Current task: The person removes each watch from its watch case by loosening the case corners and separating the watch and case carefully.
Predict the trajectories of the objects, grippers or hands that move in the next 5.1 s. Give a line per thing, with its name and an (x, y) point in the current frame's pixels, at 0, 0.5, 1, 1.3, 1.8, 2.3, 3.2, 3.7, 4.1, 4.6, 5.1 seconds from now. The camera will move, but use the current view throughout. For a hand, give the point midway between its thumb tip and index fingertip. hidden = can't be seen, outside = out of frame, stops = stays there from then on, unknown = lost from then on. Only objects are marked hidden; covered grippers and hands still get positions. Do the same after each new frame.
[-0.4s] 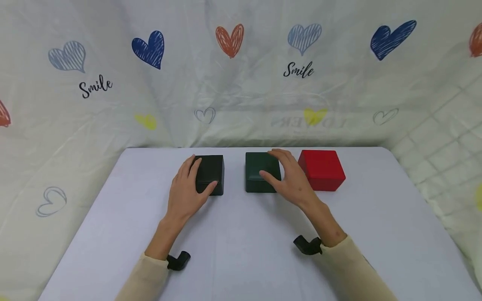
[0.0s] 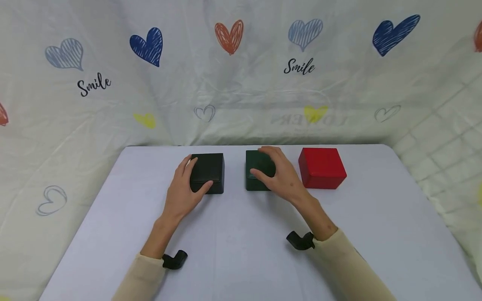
right hand: (262, 161) (254, 162) (246, 163) (240, 163) (232, 164) (225, 166) (218, 168) (219, 169) (219, 168) (220, 167) (220, 163)

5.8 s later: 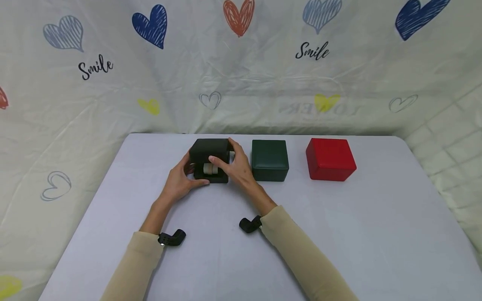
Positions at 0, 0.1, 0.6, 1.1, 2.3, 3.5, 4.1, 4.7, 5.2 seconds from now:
right hand: (227, 148) (227, 147) (227, 144) (224, 141) (224, 138) (224, 134) (225, 132) (226, 130) (230, 130)

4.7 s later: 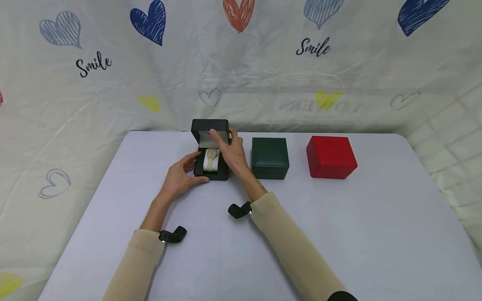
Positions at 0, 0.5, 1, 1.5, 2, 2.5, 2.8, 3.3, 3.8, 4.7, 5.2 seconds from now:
right hand: (226, 128) (230, 128) (234, 128) (233, 128) (226, 137) (221, 150) (215, 157) stops

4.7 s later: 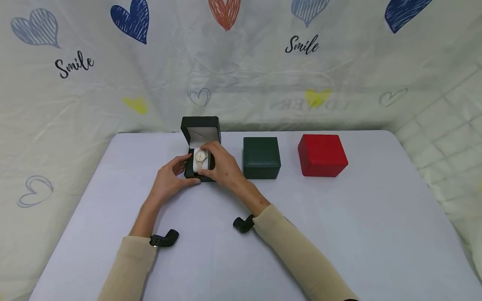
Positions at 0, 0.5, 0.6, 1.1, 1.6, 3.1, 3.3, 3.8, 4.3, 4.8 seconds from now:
left hand: (201, 168) (201, 167) (201, 167) (201, 167) (201, 167) (187, 153) (191, 152) (196, 153) stops

